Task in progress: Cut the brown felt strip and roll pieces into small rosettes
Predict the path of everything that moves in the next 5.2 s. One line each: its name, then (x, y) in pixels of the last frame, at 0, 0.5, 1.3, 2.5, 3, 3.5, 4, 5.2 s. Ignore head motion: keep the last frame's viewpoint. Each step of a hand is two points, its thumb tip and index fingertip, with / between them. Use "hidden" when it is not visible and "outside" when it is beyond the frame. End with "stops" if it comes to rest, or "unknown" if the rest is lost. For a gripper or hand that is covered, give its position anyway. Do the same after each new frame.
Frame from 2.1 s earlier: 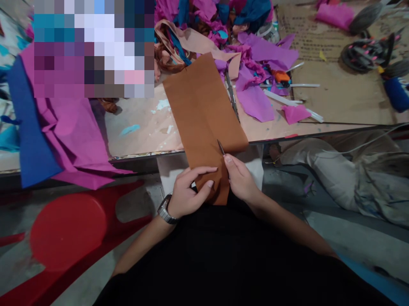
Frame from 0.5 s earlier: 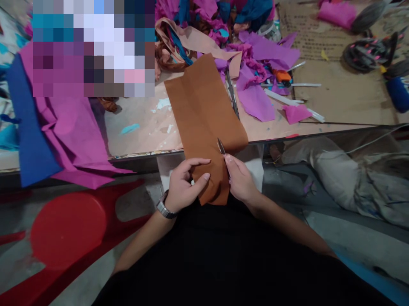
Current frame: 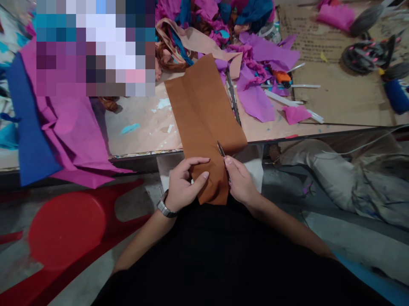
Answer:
brown felt strip: (196, 128) (196, 128) (195, 131) (193, 132) (193, 135) (193, 137) (195, 140) (197, 142)
brown felt strip: (225, 115) (225, 115) (225, 119) (222, 120) (223, 122) (224, 124) (225, 124) (227, 125)
right hand: (226, 158)/(215, 165) (226, 158)/(215, 164) (226, 156)/(214, 160) (223, 153)/(212, 162) (221, 153)/(212, 160) (223, 151)/(212, 155) stops

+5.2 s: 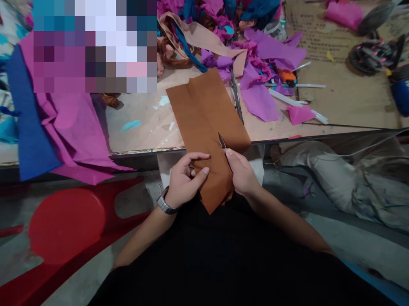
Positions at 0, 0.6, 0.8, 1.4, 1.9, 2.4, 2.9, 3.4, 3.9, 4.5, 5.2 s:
brown felt strip: (199, 140) (197, 141) (197, 142) (200, 143) (201, 146) (201, 146) (202, 147) (204, 149) (203, 148) (204, 148) (206, 151)
brown felt strip: (230, 124) (229, 125) (228, 125) (230, 127) (230, 130) (230, 130) (230, 133) (234, 134) stops
left hand: (210, 169)/(207, 158) (210, 174)/(211, 163) (209, 174)/(210, 164) (207, 165)/(204, 150) (210, 173)/(210, 160) (210, 174)/(210, 160) (208, 169)/(207, 157) (210, 173)/(209, 158) (208, 169)/(205, 155) (209, 170)/(206, 155) (210, 174)/(209, 158)

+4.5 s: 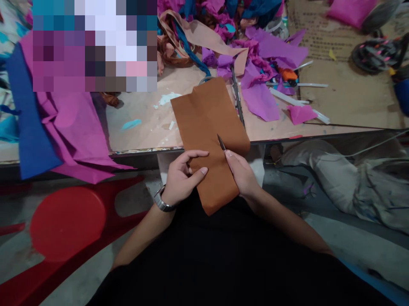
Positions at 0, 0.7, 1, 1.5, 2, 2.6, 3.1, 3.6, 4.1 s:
brown felt strip: (204, 148) (206, 151) (206, 151) (210, 154) (210, 155) (210, 156) (211, 164) stops
left hand: (209, 169)/(206, 155) (210, 174)/(209, 158) (209, 172)/(208, 157) (211, 173)/(210, 160) (211, 175)/(211, 162) (210, 166)/(207, 147) (212, 176)/(214, 160) (212, 176)/(214, 163) (212, 169)/(210, 150)

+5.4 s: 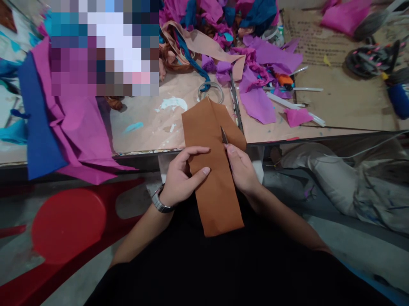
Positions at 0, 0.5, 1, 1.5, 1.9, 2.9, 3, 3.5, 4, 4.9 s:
brown felt strip: (212, 168) (212, 169) (209, 163) (217, 152) (220, 149) (221, 150) (221, 149) (220, 151) (220, 154) (220, 158)
brown felt strip: (235, 136) (236, 135) (236, 133) (249, 126) hidden hidden hidden hidden hidden hidden
small metal thread snips: (225, 139) (225, 139) (225, 140) (239, 129) (251, 118) (246, 116) (245, 116) (246, 119) (244, 120) (243, 112)
left hand: (210, 170)/(207, 150) (211, 172)/(209, 154) (207, 159)/(200, 135) (211, 146)/(209, 120) (222, 157)/(222, 116) (221, 157)/(221, 122) (221, 158)/(221, 122) (218, 146)/(211, 102) (218, 150)/(212, 108) (219, 152)/(218, 116)
right hand: (229, 145)/(213, 149) (229, 145)/(215, 152) (229, 146)/(220, 157) (245, 138)/(227, 142) (256, 127)/(231, 128) (250, 128)/(228, 127) (248, 129)/(228, 127) (252, 130)/(229, 129) (250, 130)/(228, 135) (250, 123)/(220, 128)

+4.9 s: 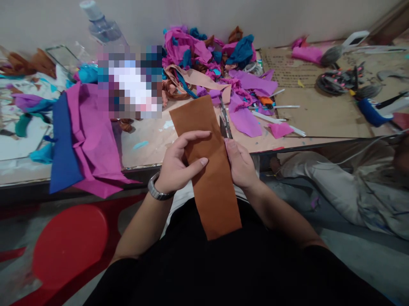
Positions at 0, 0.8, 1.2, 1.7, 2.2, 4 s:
brown felt strip: (210, 167) (210, 168) (210, 168) (210, 169) (208, 171) (203, 147)
brown felt strip: hidden hidden hidden (223, 117) (233, 121) (223, 117)
small metal thread snips: (224, 131) (224, 131) (223, 131) (221, 133) (221, 128) (213, 110)
left hand: (209, 162)/(206, 134) (210, 161)/(207, 145) (210, 162)/(207, 145) (204, 154)/(199, 136) (204, 155)/(199, 137) (200, 141)/(193, 126)
right hand: (229, 138)/(209, 143) (228, 139)/(211, 141) (227, 140)/(212, 143) (226, 142)/(210, 146) (226, 136)/(209, 143) (216, 111)/(203, 119)

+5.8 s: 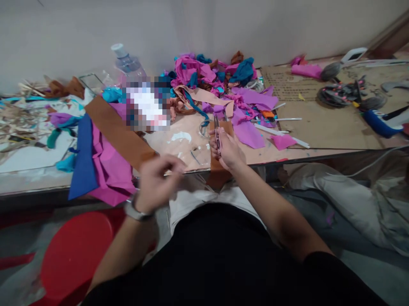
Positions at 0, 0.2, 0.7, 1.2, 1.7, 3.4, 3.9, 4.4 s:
brown felt strip: (219, 166) (219, 166) (217, 161) (222, 172) (203, 178) (245, 120) (179, 104) (142, 133)
left hand: (181, 166)/(179, 165) (219, 187)/(214, 184) (226, 179)/(216, 186) (227, 186)/(221, 192) (215, 197)/(213, 186) (128, 192)/(120, 165) (152, 148)/(158, 139) (99, 139)/(116, 142)
right hand: (220, 125)/(212, 134) (221, 124)/(213, 134) (215, 129)/(207, 140) (219, 126)/(209, 136) (248, 129)/(251, 125) (259, 107)/(251, 101) (171, 94)/(168, 76) (222, 94)/(221, 98)

